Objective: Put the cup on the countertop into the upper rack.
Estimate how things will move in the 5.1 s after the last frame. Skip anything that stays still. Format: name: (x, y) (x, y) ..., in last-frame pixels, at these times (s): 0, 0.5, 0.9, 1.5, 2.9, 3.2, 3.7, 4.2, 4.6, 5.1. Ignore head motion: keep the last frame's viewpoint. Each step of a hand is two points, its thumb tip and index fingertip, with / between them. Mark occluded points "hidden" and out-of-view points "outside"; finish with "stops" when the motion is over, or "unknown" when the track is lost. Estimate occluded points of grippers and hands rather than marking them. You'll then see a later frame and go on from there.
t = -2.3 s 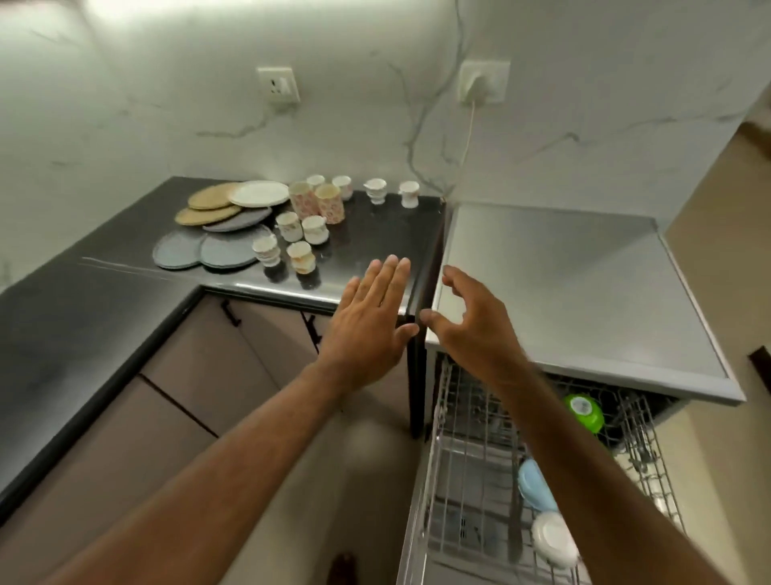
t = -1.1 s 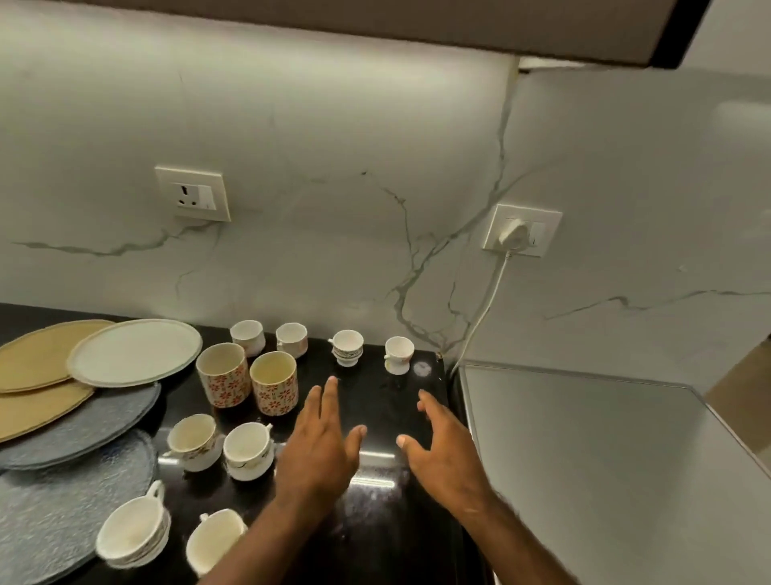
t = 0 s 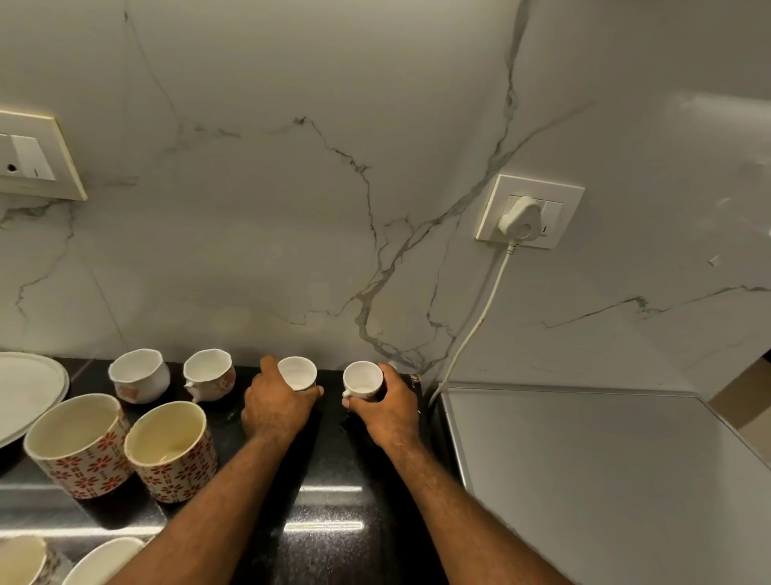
white footed teacup with dark pattern: (296, 375) (326, 428) outside outside outside outside outside outside outside outside
small white footed teacup: (363, 381) (421, 430) outside outside outside outside outside stops
left hand: (322, 388)/(278, 370) (361, 452)/(314, 407) outside unknown
right hand: (343, 403)/(366, 376) (394, 456)/(423, 408) outside outside outside outside outside outside outside outside

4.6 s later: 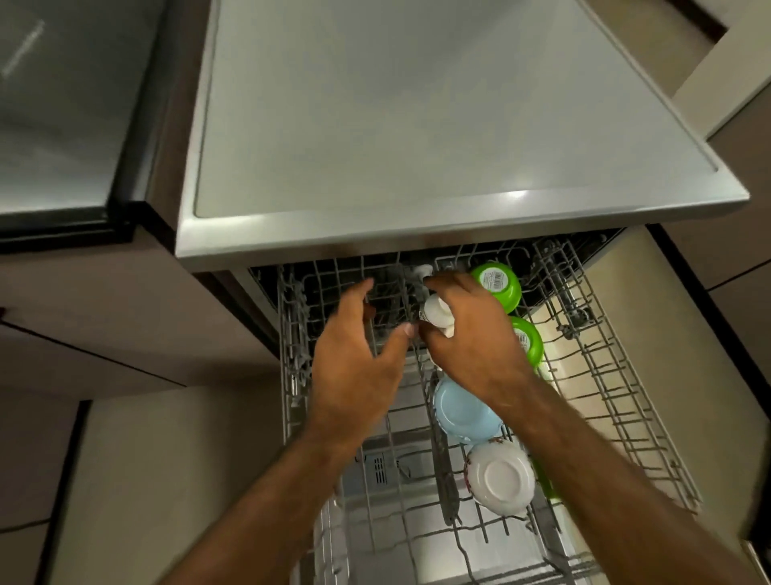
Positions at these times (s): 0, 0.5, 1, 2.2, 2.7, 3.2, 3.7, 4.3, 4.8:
left hand: (410, 319)/(367, 271) (304, 198)/(241, 84) unknown
right hand: (421, 321)/(424, 280) (357, 277)/(370, 234) unknown

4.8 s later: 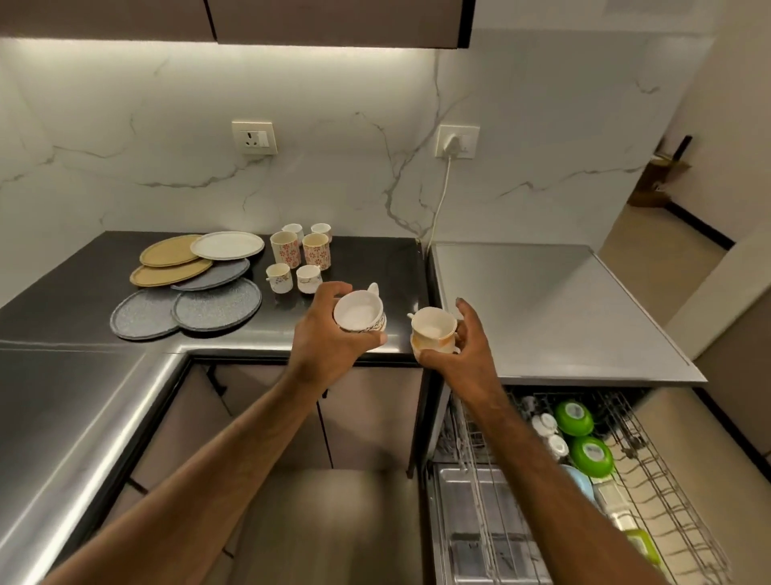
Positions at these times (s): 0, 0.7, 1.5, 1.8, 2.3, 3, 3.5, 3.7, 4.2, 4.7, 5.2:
white teacup with patterned band: (360, 312) (434, 418) (522, 487) (514, 490) (517, 489) (534, 495) (522, 482) (523, 481) (523, 484) stops
white teacup with orange pattern: (432, 332) (544, 452) (584, 519) (559, 533) (550, 544) (547, 525) (540, 521) (538, 519) (538, 540) (543, 535) (542, 531)
left hand: (388, 338)/(351, 291) (459, 461)/(425, 392) (541, 515)/(513, 471) (533, 513)/(507, 476) (538, 510)/(509, 474) (539, 490)/(523, 491) (528, 480)/(509, 477) (529, 480)/(509, 476) (530, 485)/(508, 478) stops
right hand: (414, 357)/(456, 302) (521, 475)/(586, 421) (571, 530)/(599, 501) (549, 545)/(567, 511) (536, 558)/(550, 518) (542, 516)/(555, 491) (538, 505)/(546, 492) (533, 513)/(544, 491) (536, 545)/(534, 504) (536, 541)/(546, 502) (533, 543)/(544, 506)

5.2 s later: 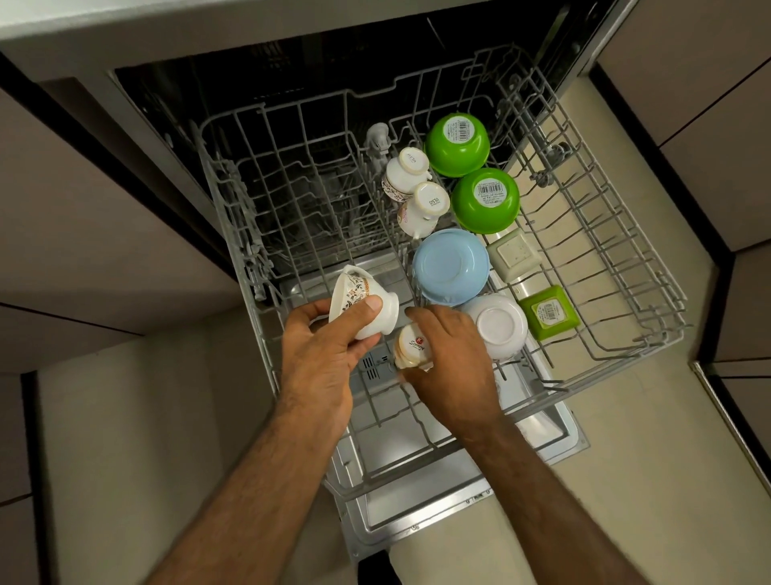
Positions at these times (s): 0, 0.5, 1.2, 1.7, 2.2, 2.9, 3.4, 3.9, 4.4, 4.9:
white teacup with patterned band: (364, 303) (364, 303) (363, 304) (367, 310) (376, 304) (388, 286) stops
left hand: (372, 302)/(339, 299) (369, 301)/(340, 303) (368, 301)/(340, 302) (372, 304)/(352, 310) (372, 290)/(380, 303) (297, 259)/(314, 270) (306, 230)/(299, 233) (101, 169)/outside unknown
right hand: (398, 374)/(409, 312) (394, 363)/(413, 303) (403, 356)/(414, 302) (395, 363)/(412, 310) (400, 326)/(425, 262) (409, 300)/(370, 245) (406, 287)/(380, 225) (288, 254)/(268, 113) unknown

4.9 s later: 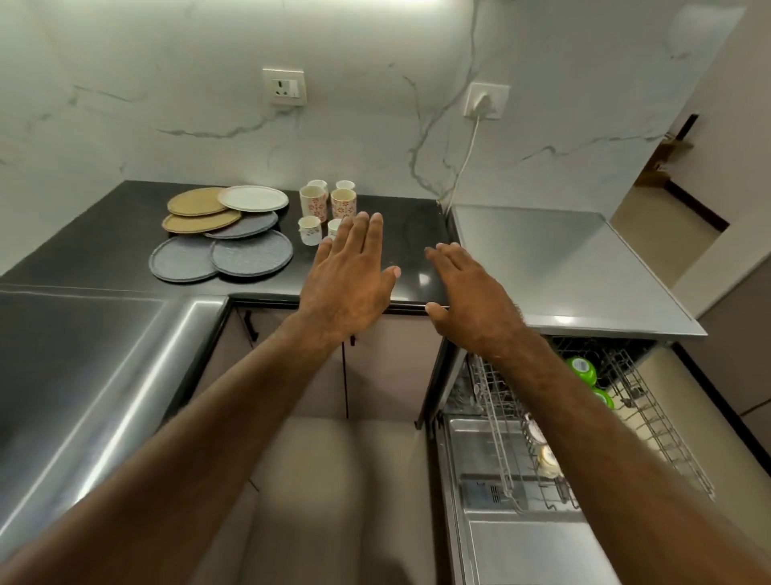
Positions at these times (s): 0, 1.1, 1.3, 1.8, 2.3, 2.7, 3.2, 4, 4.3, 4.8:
cream floral teacup: (310, 230) (310, 230) (310, 230) (310, 230) (317, 228) (326, 218) (358, 242) (428, 327) (487, 344) (542, 363)
white teacup with line pattern: (334, 227) (334, 227) (334, 227) (334, 227) (338, 227) (363, 218) (406, 241) (525, 344) (587, 374) (626, 381)
left hand: (395, 263)/(371, 209) (337, 206)/(303, 175) (332, 210)/(301, 182) (327, 230)/(305, 208) (322, 227)/(315, 211) (337, 220)/(323, 196) (376, 244)/(352, 212) (454, 342)/(420, 302) (521, 366)/(490, 323) (571, 377)/(552, 346)
right hand: (428, 303)/(431, 242) (359, 211)/(359, 173) (347, 215)/(349, 183) (329, 235)/(346, 203) (328, 234)/(348, 209) (351, 228)/(374, 200) (391, 254)/(418, 219) (502, 365)/(542, 311) (565, 395)/(609, 345) (612, 399)/(624, 371)

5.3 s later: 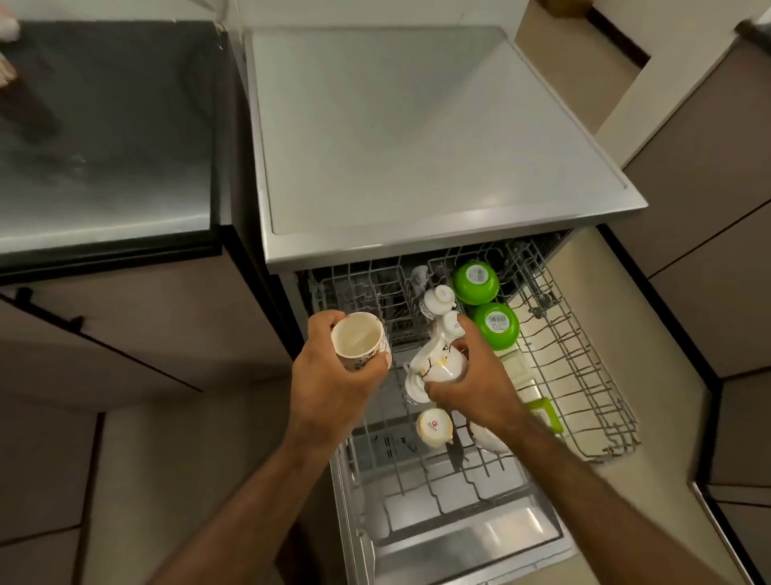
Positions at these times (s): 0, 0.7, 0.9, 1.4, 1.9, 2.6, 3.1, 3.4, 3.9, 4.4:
cream floral teacup: (360, 341) (352, 331) (354, 330) (359, 328) (372, 321) (394, 292) (391, 292) stops
white teacup with line pattern: (438, 362) (404, 333) stops
left hand: (385, 355)/(350, 319) (373, 337)/(339, 314) (376, 336)/(342, 313) (380, 331)/(346, 310) (384, 324)/(359, 313) (373, 304)/(339, 294) (377, 309)/(352, 293) (380, 307)/(344, 283) (384, 319)/(352, 277) (317, 326)/(284, 245)
right hand: (424, 386)/(444, 329) (402, 351)/(407, 292) (402, 352)/(401, 295) (398, 353)/(397, 302) (398, 344)/(409, 297) (398, 308)/(414, 268) (389, 303)/(396, 273) (387, 305)/(399, 271) (399, 316)/(407, 280) (380, 338)/(401, 278)

